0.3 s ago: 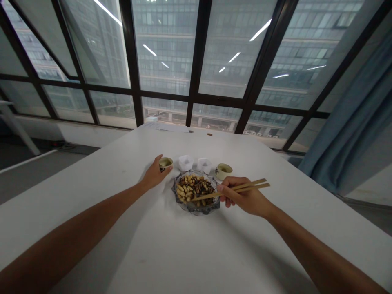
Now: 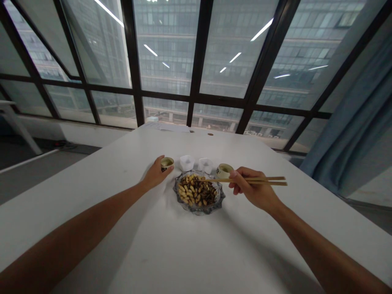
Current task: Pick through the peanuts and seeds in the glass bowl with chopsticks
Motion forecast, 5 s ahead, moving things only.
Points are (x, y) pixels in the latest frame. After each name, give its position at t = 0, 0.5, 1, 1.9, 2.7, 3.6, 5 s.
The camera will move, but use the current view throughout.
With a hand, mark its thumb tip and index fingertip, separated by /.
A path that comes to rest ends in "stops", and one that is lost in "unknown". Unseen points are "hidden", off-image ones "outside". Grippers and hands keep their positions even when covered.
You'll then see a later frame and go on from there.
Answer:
pair of wooden chopsticks: (243, 180) (237, 193) (234, 196) (232, 196) (232, 197) (245, 178) (236, 187)
right hand: (228, 172)/(230, 184) (220, 189)/(223, 195) (217, 195)/(218, 197) (217, 195)/(217, 197) (216, 189)/(221, 198) (230, 170)/(234, 182) (219, 180)/(225, 195)

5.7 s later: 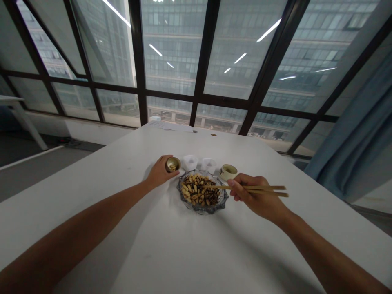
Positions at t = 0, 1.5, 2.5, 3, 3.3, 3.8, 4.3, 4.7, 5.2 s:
pair of wooden chopsticks: (245, 189) (240, 201) (246, 176) (258, 172) (267, 169) (272, 166) (256, 178) (247, 180) (244, 181)
small white cup: (190, 163) (190, 163) (190, 163) (190, 163) (190, 163) (190, 161) (198, 158) (197, 157) (189, 162)
left hand: (178, 172)/(173, 157) (178, 171)/(173, 157) (178, 172)/(174, 157) (177, 166)/(169, 157) (184, 162)/(175, 150) (188, 168)/(194, 155) (197, 165)/(200, 150) (199, 164)/(200, 149) (192, 162)/(188, 152)
right hand: (227, 181)/(232, 195) (221, 196)/(222, 203) (241, 163)/(239, 176) (250, 159)/(246, 172) (261, 154)/(254, 167) (269, 152)/(260, 165) (252, 167)/(244, 175) (238, 172)/(233, 177) (235, 171)/(235, 186)

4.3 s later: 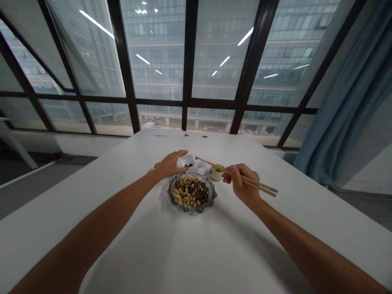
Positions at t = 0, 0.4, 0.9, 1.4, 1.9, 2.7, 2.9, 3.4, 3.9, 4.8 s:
pair of wooden chopsticks: (235, 175) (229, 177) (227, 179) (227, 179) (229, 185) (231, 180) (234, 186) (231, 191) (228, 192) (234, 174)
small white cup: (187, 162) (186, 160) (180, 165) stops
left hand: (187, 168)/(188, 153) (188, 167)/(188, 152) (182, 166)/(178, 157) (172, 173)/(164, 160) (169, 171)/(159, 160) stops
right hand: (230, 165)/(226, 173) (220, 171)/(217, 176) (217, 171)/(220, 184) (215, 172)/(218, 184) (212, 178)/(220, 190) (216, 172)/(220, 188) (213, 182)/(225, 196) (210, 190)/(224, 200) (209, 191)/(224, 201) (223, 162)/(225, 177)

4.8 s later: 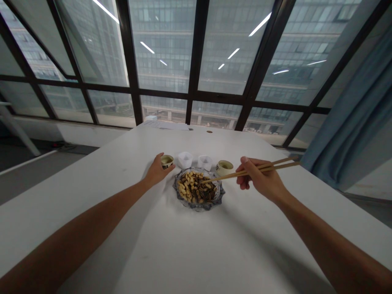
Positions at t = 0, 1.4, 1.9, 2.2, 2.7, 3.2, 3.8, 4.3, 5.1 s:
pair of wooden chopsticks: (250, 171) (255, 175) (251, 198) (253, 183) (250, 169) (253, 168) (260, 166) (255, 174) (253, 175)
left hand: (174, 165)/(164, 154) (175, 169)/(166, 155) (175, 170)/(169, 155) (172, 165)/(162, 153) (190, 162)/(184, 149) (184, 163)/(191, 149) (200, 160)/(195, 147) (207, 167)/(213, 151) (203, 160)/(200, 153)
right hand: (239, 158)/(238, 174) (246, 161)/(238, 173) (229, 188)/(229, 190) (237, 170)/(236, 181) (248, 153)/(241, 167) (252, 153)/(242, 167) (259, 152)/(247, 164) (249, 163)/(242, 174) (240, 162)/(238, 181)

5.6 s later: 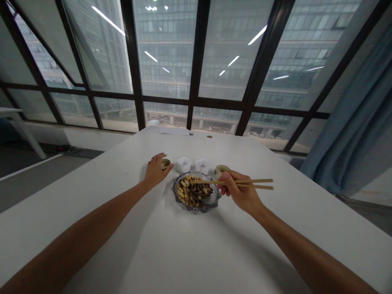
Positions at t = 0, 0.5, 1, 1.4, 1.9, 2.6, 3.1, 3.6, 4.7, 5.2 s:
pair of wooden chopsticks: (234, 183) (235, 186) (229, 189) (238, 176) (241, 172) (237, 179) (243, 185) (241, 179) (227, 179) (237, 186)
left hand: (171, 165)/(167, 156) (171, 167)/(162, 157) (171, 167)/(162, 157) (171, 167)/(161, 157) (172, 168)/(162, 159) (171, 168)/(162, 160) (171, 172)/(165, 158) (171, 172)/(166, 158) stops
right hand: (219, 175)/(217, 186) (219, 176)/(220, 191) (215, 180)/(218, 194) (229, 164)/(227, 176) (234, 161)/(232, 173) (224, 168)/(225, 181) (226, 175)/(230, 186) (227, 168)/(225, 179) (217, 169)/(217, 180) (237, 173)/(232, 184)

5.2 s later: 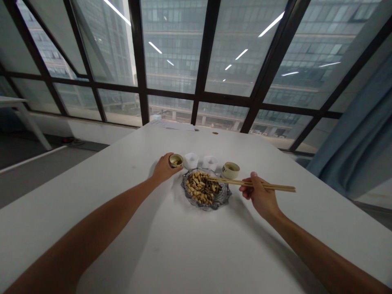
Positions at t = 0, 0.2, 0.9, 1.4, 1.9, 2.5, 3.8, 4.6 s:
pair of wooden chopsticks: (250, 184) (248, 188) (255, 196) (254, 200) (256, 194) (257, 194) (254, 185) (244, 178)
small white cup: (209, 163) (209, 163) (209, 163) (209, 163) (209, 163) (209, 163) (218, 161) (216, 163)
left hand: (181, 167)/(174, 155) (181, 166)/(172, 155) (179, 164)/(170, 155) (182, 162)/(172, 148) (195, 164)/(192, 150) (191, 164)/(196, 149) (215, 169)/(220, 152) (194, 160)/(192, 154)
right hand: (251, 171)/(244, 182) (253, 176)/(245, 186) (249, 187)/(241, 193) (245, 192)/(238, 197) (248, 183)/(241, 191) (248, 184)/(241, 192) (243, 179)/(239, 180) (232, 170)/(231, 183)

